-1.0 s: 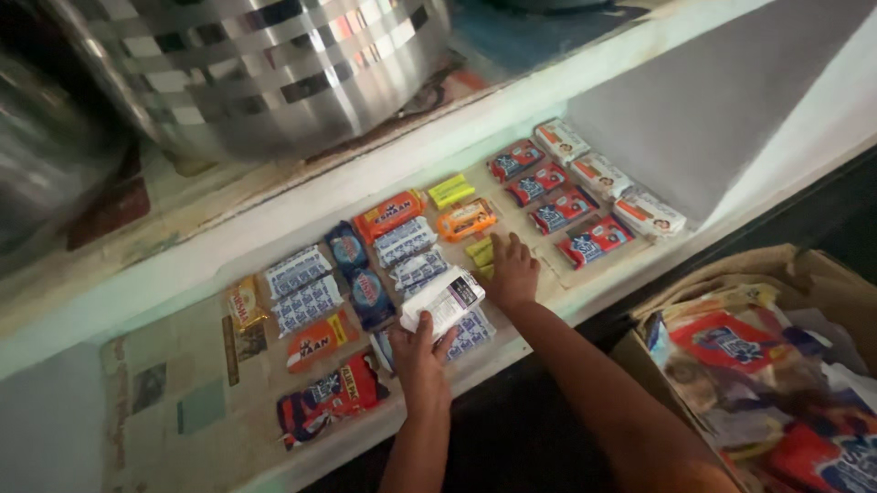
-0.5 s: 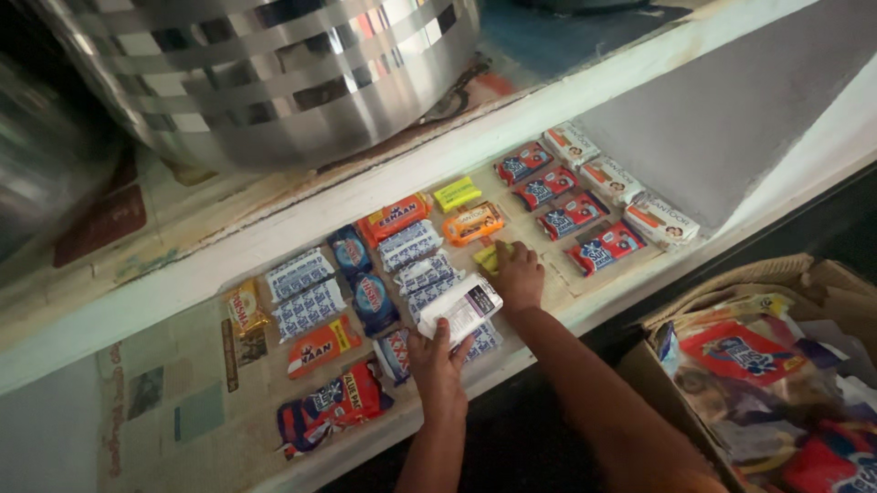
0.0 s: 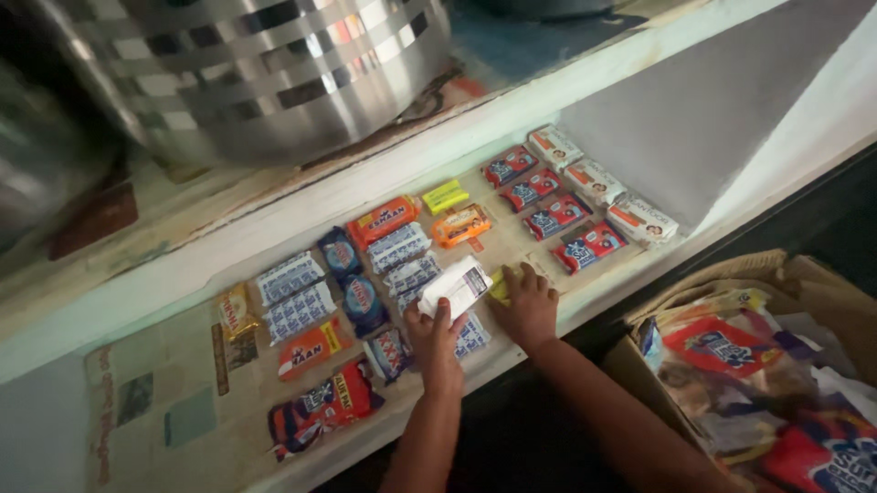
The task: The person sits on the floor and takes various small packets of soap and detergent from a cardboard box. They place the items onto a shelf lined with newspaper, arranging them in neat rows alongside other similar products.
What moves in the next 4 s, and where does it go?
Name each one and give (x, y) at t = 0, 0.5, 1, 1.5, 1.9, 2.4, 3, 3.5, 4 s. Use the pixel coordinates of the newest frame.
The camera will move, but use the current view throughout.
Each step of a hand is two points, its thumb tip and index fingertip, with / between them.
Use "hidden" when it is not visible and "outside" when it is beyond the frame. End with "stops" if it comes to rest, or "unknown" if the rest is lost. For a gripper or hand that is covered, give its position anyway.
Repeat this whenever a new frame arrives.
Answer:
white Santoor soap pack: (455, 289) (486, 256) (478, 245) stops
small yellow soap packet: (505, 299) (518, 310) stops
left hand: (442, 302)/(424, 295) (485, 274)/(470, 252) (455, 260)/(452, 229) (449, 255)/(455, 234) (453, 264)/(447, 232) (492, 312)/(487, 283) (515, 324)/(508, 302) (520, 321)/(516, 301) (513, 318)/(516, 303)
right hand: (491, 302)/(508, 269) (519, 235)/(498, 251) (505, 243)/(503, 217) (499, 241)/(502, 210) (509, 246)/(510, 215) (527, 272)/(524, 252) (527, 300)/(528, 264) (534, 305)/(528, 284) (532, 305)/(528, 287)

